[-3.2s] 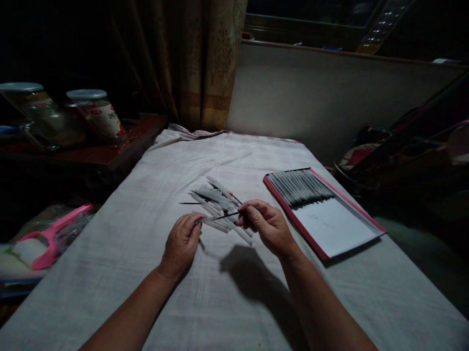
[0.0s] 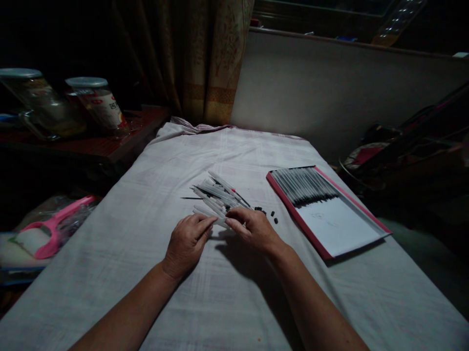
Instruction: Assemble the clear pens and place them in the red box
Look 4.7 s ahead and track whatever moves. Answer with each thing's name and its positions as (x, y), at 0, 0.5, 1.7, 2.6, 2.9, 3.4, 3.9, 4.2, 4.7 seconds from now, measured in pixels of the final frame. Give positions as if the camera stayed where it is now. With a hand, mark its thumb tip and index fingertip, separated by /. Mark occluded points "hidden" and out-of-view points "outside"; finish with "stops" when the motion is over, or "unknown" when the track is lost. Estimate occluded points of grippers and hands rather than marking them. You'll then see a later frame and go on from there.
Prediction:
clear pen barrel: (216, 220) (217, 221) (217, 221) (218, 221) (218, 221) (225, 227) (241, 234) (249, 229) (272, 203)
left hand: (211, 228)/(218, 220) (209, 228)/(218, 221) (211, 229)/(218, 220) (210, 229)/(217, 220) (211, 229)/(218, 221) (212, 234)/(224, 226) (230, 240)/(240, 232) (238, 235)/(249, 229) (234, 213)/(237, 212)
right hand: (227, 220)/(226, 223) (227, 219)/(234, 234) (232, 224)/(229, 223) (231, 225)/(226, 220) (230, 225)/(227, 223) (233, 229)/(238, 242) (247, 237)/(245, 246) (259, 226)/(257, 247) (289, 214)/(287, 215)

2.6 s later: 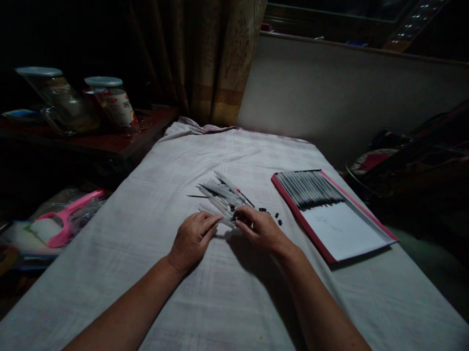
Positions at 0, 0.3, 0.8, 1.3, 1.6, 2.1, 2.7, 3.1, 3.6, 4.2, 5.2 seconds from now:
clear pen barrel: (223, 219) (223, 220) (230, 226) (245, 233) (254, 229) (277, 204) (251, 217) (247, 221) (246, 223) (240, 229) (316, 185)
clear pen cap: hidden hidden hidden hidden hidden (238, 203) (217, 209) (218, 214) (221, 217) (226, 223) hidden
left hand: (215, 226)/(222, 219) (216, 227)/(223, 219) (217, 232)/(229, 225) (235, 238)/(245, 232) (243, 234)/(254, 228) (239, 212)/(242, 212) (222, 212)/(220, 206) (221, 215)/(216, 211) (228, 217)/(221, 214) (232, 220)/(224, 219) (221, 212)/(221, 206)
right hand: (236, 224)/(231, 219) (234, 224)/(232, 222) (238, 227)/(243, 241) (251, 236)/(249, 246) (264, 225)/(261, 246) (294, 216)/(292, 217) (277, 228)/(275, 224) (270, 229)/(269, 227) (269, 230)/(268, 228) (255, 238)/(250, 244) (325, 189)/(320, 190)

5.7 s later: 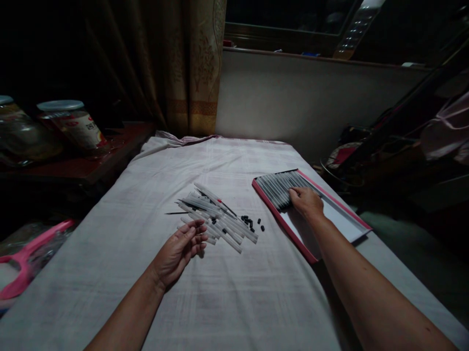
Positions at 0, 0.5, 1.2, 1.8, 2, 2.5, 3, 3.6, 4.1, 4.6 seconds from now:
clear pen barrel: hidden hidden (225, 213) (210, 242) (208, 237) (192, 232) (189, 230) (193, 231) (201, 231) (203, 233)
black ink refill: hidden hidden hidden (222, 207) (222, 207) (223, 210) (222, 203) (223, 228) (217, 227) hidden
left hand: (199, 229)/(200, 223) (195, 229)/(198, 224) (189, 225)/(191, 222) (196, 237)/(198, 221) (195, 240)/(200, 233) (188, 237)/(191, 232) (187, 236)/(190, 229) (190, 235)/(195, 230) (195, 237)/(200, 232) (198, 237)/(203, 230)
right hand: (290, 190)/(288, 190) (257, 208)/(251, 207) (230, 206)/(230, 208) (228, 239)/(225, 240) (225, 235)/(221, 233) (237, 216)/(238, 219) (236, 220)/(233, 218) (247, 228)/(236, 232) (238, 234)/(232, 226) (262, 230)/(260, 230)

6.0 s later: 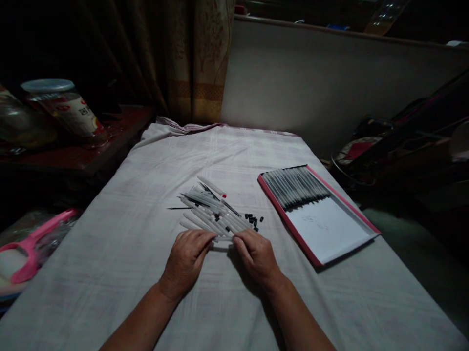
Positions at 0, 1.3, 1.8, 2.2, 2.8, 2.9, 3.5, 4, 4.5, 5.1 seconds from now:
clear pen barrel: (222, 238) (224, 238) (224, 238) (223, 239) (225, 241) (226, 240) (232, 223) (243, 216) (242, 216) (232, 220)
clear pen cap: hidden hidden hidden hidden hidden hidden hidden (203, 190) (200, 194) (199, 213)
left hand: (211, 243)/(216, 236) (211, 243)/(216, 237) (212, 243)/(216, 237) (213, 244)/(216, 239) (213, 246)/(218, 240) (213, 246)/(218, 240) (202, 222)/(205, 220) (203, 195)/(208, 193) (200, 199)/(203, 195) (203, 215)/(201, 208)
right hand: (236, 237)/(231, 243) (238, 241)/(233, 236) (237, 242)/(232, 238) (238, 242)/(232, 242) (237, 241)/(240, 258) (238, 241)/(238, 255) (259, 227)/(255, 227) (266, 221)/(263, 221) (265, 222)/(260, 219) (258, 230)/(251, 224)

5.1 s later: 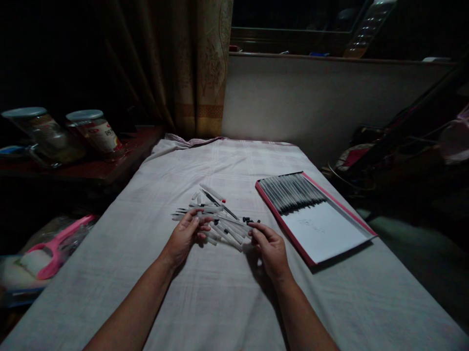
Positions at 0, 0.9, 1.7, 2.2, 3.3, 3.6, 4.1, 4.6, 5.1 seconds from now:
clear pen barrel: (230, 221) (230, 228) (226, 228) (224, 229) (225, 234) (224, 233) (298, 187) (289, 188) hidden
clear pen cap: (200, 214) (208, 225) (205, 224) (206, 224) (211, 230) (210, 228) hidden hidden hidden
left hand: (203, 216)/(202, 211) (212, 229)/(212, 224) (205, 220)/(204, 222) (206, 220)/(204, 222) (214, 230)/(214, 231) (214, 229)/(215, 227) (199, 217)/(201, 213) stops
right hand: (253, 230)/(248, 225) (250, 233)/(246, 229) (246, 234)/(242, 231) (244, 235)/(239, 231) (238, 240)/(230, 239) (237, 240)/(230, 238) (305, 188)/(304, 189) (296, 191)/(293, 193) (256, 223)/(252, 224)

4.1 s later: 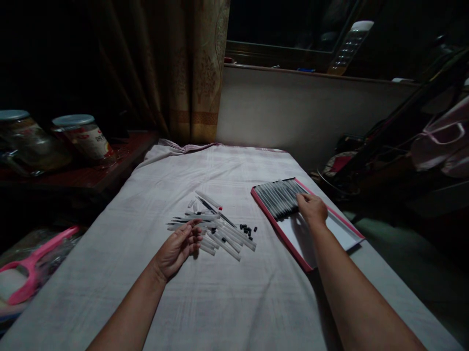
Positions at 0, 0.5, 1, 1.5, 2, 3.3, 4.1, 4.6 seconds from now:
clear pen barrel: (243, 239) (243, 239) (243, 239) (239, 237) (219, 236) (195, 235) stops
black ink refill: hidden hidden hidden hidden hidden (233, 229) (229, 231) (219, 230)
left hand: (196, 227)/(198, 222) (196, 227)/(198, 222) (195, 227)/(198, 222) (197, 229)/(200, 224) (205, 243)/(207, 238) (187, 241)/(193, 235) stops
right hand: (298, 194)/(297, 195) (289, 197)/(286, 198) (253, 231)/(249, 231) (253, 244)/(252, 244) (238, 236)/(233, 229) (256, 225)/(254, 226) (250, 225)/(248, 225) (227, 238)/(222, 226)

